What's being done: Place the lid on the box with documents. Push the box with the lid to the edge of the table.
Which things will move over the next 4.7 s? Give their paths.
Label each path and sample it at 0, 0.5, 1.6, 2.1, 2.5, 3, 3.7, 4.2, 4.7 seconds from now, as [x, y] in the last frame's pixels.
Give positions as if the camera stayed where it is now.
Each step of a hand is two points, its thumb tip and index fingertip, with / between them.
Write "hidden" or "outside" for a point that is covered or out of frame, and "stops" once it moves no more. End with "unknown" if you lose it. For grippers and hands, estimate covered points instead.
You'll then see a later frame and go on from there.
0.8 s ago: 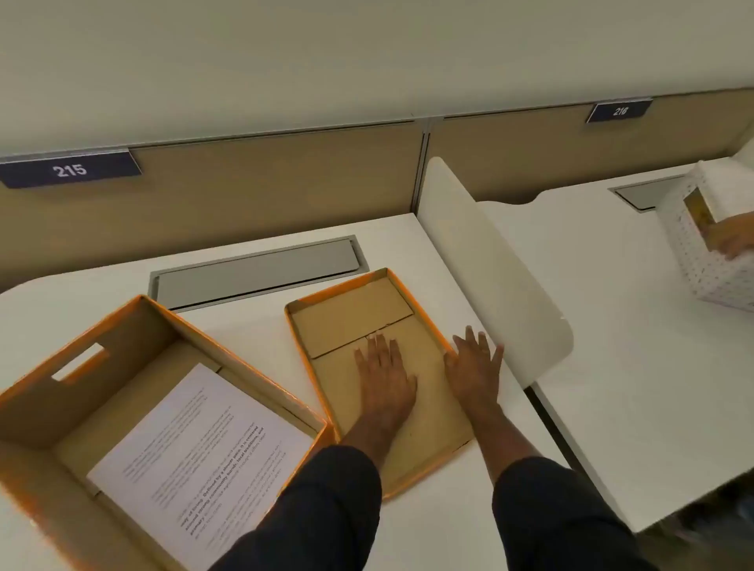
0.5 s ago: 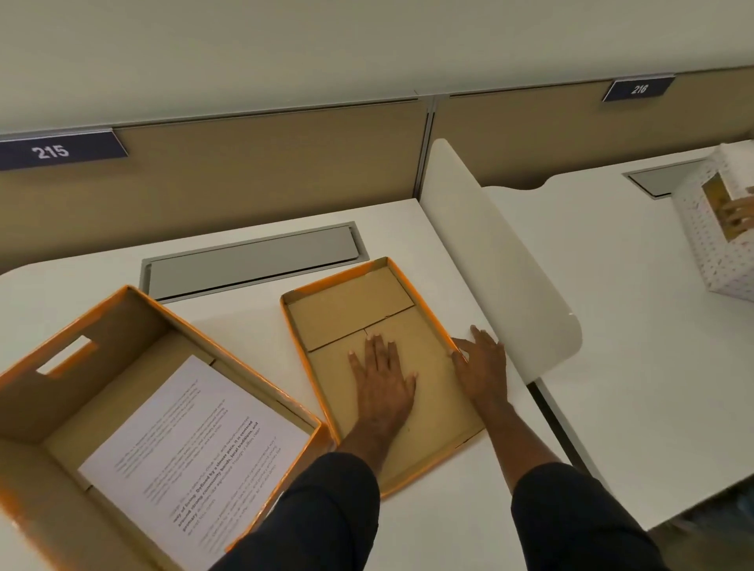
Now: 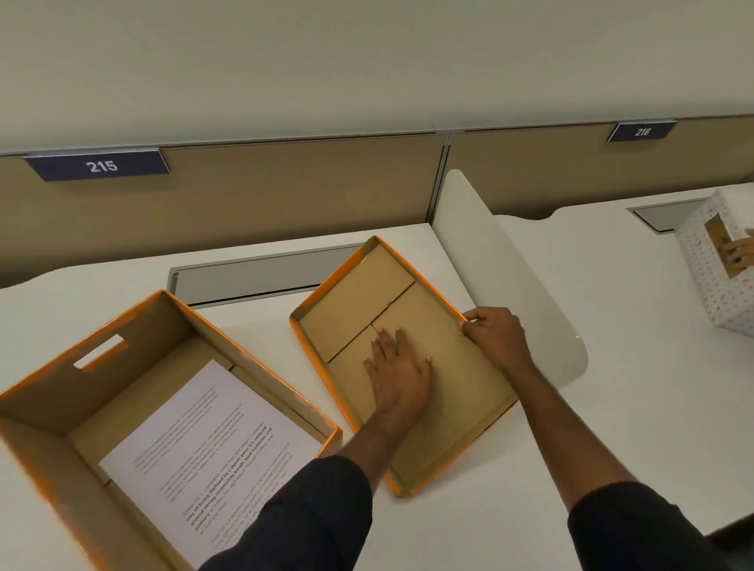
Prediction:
orange box lid: [403, 363] [324, 284] [184, 423] [164, 445] [166, 449] [157, 451] [147, 439] [160, 443] [166, 453]
left hand: [427, 353]/[398, 327] [330, 251]/[326, 262] [82, 423]/[67, 413] [44, 465]/[50, 515] [56, 474]/outside [73, 477]/[23, 438] [252, 545]/[220, 467] [256, 554]/[239, 472] [172, 512]/[112, 467]
right hand: [463, 325]/[461, 319] [355, 313]/[368, 282] [238, 345]/[253, 333] [222, 365]/[232, 342] [221, 370]/[229, 341] [204, 378]/[224, 341] [316, 480]/[274, 414] [317, 471]/[286, 421] [262, 431]/[254, 384]

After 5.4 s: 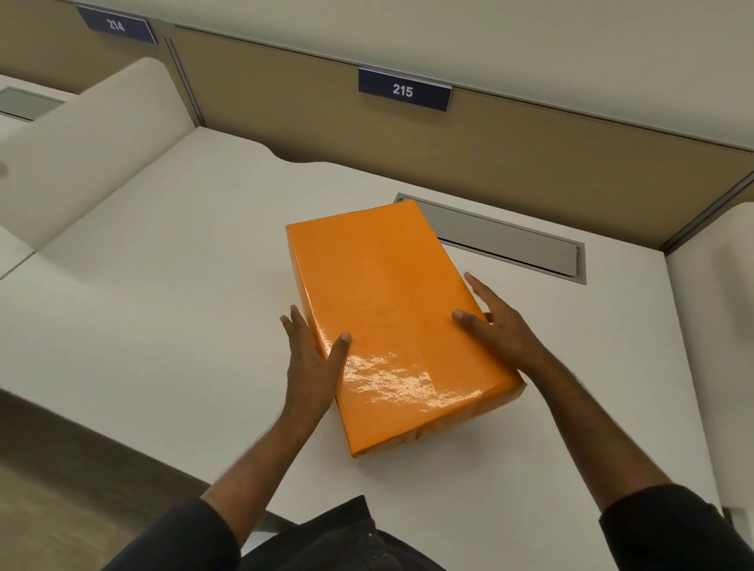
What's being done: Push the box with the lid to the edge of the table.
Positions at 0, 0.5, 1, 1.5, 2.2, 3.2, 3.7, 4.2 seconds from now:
orange box lid: [398, 324] [349, 284] [211, 140] [184, 133] [185, 150] [156, 126] [148, 113] [148, 113]
orange cardboard box with documents: [398, 350] [347, 315] [215, 184] [195, 178] [195, 190] [167, 170] [156, 160] [156, 158]
left hand: [349, 332]/[294, 301] [294, 272]/[267, 246] [144, 118]/[144, 110] [116, 111]/[120, 111] [138, 134]/[119, 128] [151, 139]/[146, 117] [134, 130]/[137, 107] [134, 127]/[134, 99]
right hand: [455, 308]/[468, 272] [396, 263]/[418, 230] [252, 133]/[269, 100] [219, 131]/[247, 109] [209, 134]/[235, 123] [142, 143]/[165, 127] [123, 134]/[154, 121] [123, 133]/[154, 120]

